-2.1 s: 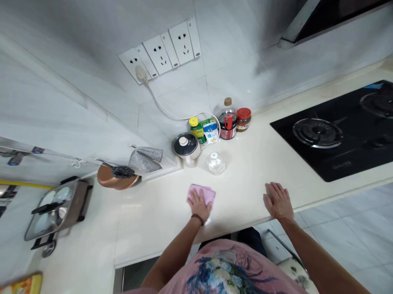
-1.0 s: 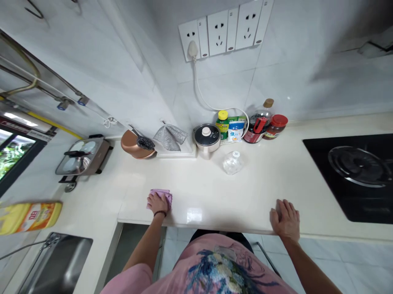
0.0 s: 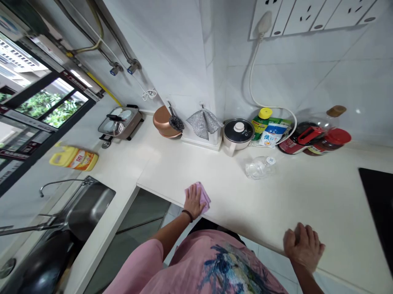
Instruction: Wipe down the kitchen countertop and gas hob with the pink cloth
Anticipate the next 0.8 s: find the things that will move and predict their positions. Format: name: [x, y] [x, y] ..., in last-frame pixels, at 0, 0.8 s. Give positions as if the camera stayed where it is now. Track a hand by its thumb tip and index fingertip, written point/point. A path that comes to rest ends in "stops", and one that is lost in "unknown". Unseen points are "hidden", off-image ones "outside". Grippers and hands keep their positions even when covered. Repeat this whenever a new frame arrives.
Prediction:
pink cloth: [198, 198] [195, 190]
left hand: [205, 204]/[200, 188] [202, 191]/[193, 182]

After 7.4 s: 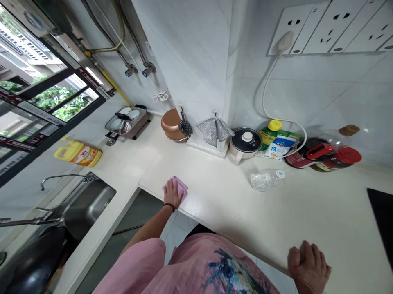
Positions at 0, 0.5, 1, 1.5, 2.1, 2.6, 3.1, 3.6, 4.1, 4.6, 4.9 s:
pink cloth: [176, 189] [187, 195] [245, 226] [221, 176] [201, 180] [252, 222] [237, 190] [255, 180] [258, 202] [255, 201] [259, 175]
left hand: [181, 191]/[175, 181] [193, 196]/[184, 188] [251, 245]/[254, 223] [227, 182]/[223, 169] [208, 183]/[201, 173] [259, 241]/[263, 220] [242, 198]/[242, 183] [262, 189]/[261, 175] [265, 213]/[266, 196] [260, 212]/[263, 196] [265, 182]/[266, 170]

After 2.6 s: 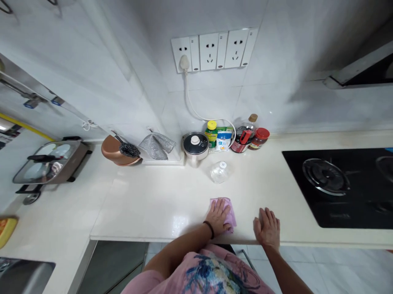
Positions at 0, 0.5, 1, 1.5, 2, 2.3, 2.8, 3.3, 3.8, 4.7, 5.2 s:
pink cloth: [222, 214] [203, 190] [215, 175] [222, 193] [220, 194] [217, 169] [217, 168] [229, 218] [243, 196] [213, 222] [266, 211]
left hand: [232, 228]/[230, 207] [209, 196]/[206, 182] [222, 181]/[219, 169] [230, 201]/[227, 185] [226, 202]/[225, 186] [223, 174]/[221, 163] [223, 173]/[221, 163] [235, 235]/[237, 213] [250, 206]/[250, 190] [215, 234]/[221, 219] [271, 229]/[276, 215]
right hand: [257, 221]/[262, 209] [257, 221]/[261, 210] [257, 221]/[261, 210] [257, 221]/[262, 210] [257, 221]/[262, 210] [257, 221]/[262, 210] [257, 222]/[262, 210] [257, 221]/[261, 210] [257, 221]/[261, 210] [257, 221]/[264, 210] [269, 227]/[280, 215]

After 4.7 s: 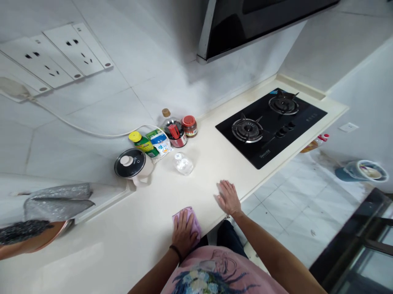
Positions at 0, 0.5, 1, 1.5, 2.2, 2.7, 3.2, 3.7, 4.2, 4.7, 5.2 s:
pink cloth: [187, 224] [223, 182] [210, 202] [249, 183] [221, 155] [198, 150] [227, 176] [223, 147] [220, 144] [239, 178] [183, 199]
left hand: [194, 232]/[193, 215] [232, 194]/[231, 180] [216, 208]/[214, 194] [257, 190]/[256, 177] [228, 157]/[223, 147] [201, 147]/[193, 144] [233, 178]/[228, 166] [230, 147]/[223, 140] [227, 144]/[220, 137] [246, 184]/[243, 169] [187, 198]/[178, 191]
right hand: [218, 196]/[219, 183] [226, 196]/[229, 181] [263, 183]/[267, 172] [264, 181]/[268, 171] [244, 172]/[247, 161] [244, 173]/[247, 161] [243, 173]/[246, 162] [246, 172]/[248, 161] stops

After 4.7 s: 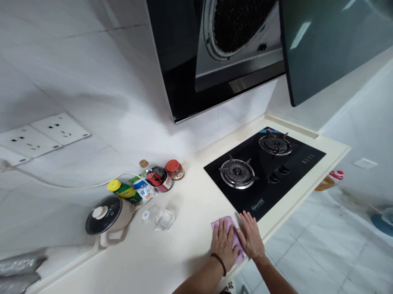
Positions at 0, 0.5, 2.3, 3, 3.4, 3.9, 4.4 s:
pink cloth: [228, 238] [157, 267] outside outside outside [155, 291] [196, 221]
clear plastic bottle: [159, 218] [159, 218] [158, 215] [202, 250] [209, 240] [216, 230] [226, 219]
left hand: [238, 248]/[233, 225] [162, 265]/[153, 253] outside outside unknown
right hand: [237, 230]/[240, 215] [238, 230]/[239, 214] [154, 225]/[165, 203] [199, 231]/[201, 243] unknown

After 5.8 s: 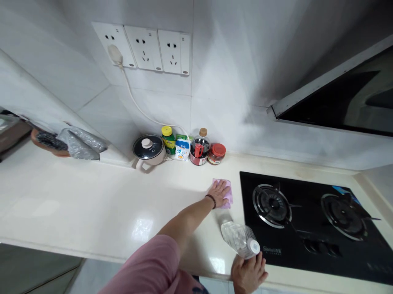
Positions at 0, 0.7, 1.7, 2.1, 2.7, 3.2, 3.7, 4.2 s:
pink cloth: [222, 194] [166, 174] [229, 180] [226, 173] [207, 209] [150, 204] [191, 205] [229, 189]
left hand: [229, 201]/[228, 187] [172, 174]/[165, 166] [235, 186]/[234, 175] [231, 177]/[228, 167] [210, 217]/[214, 203] [155, 204]/[154, 191] [194, 209]/[198, 198] [234, 196]/[236, 185]

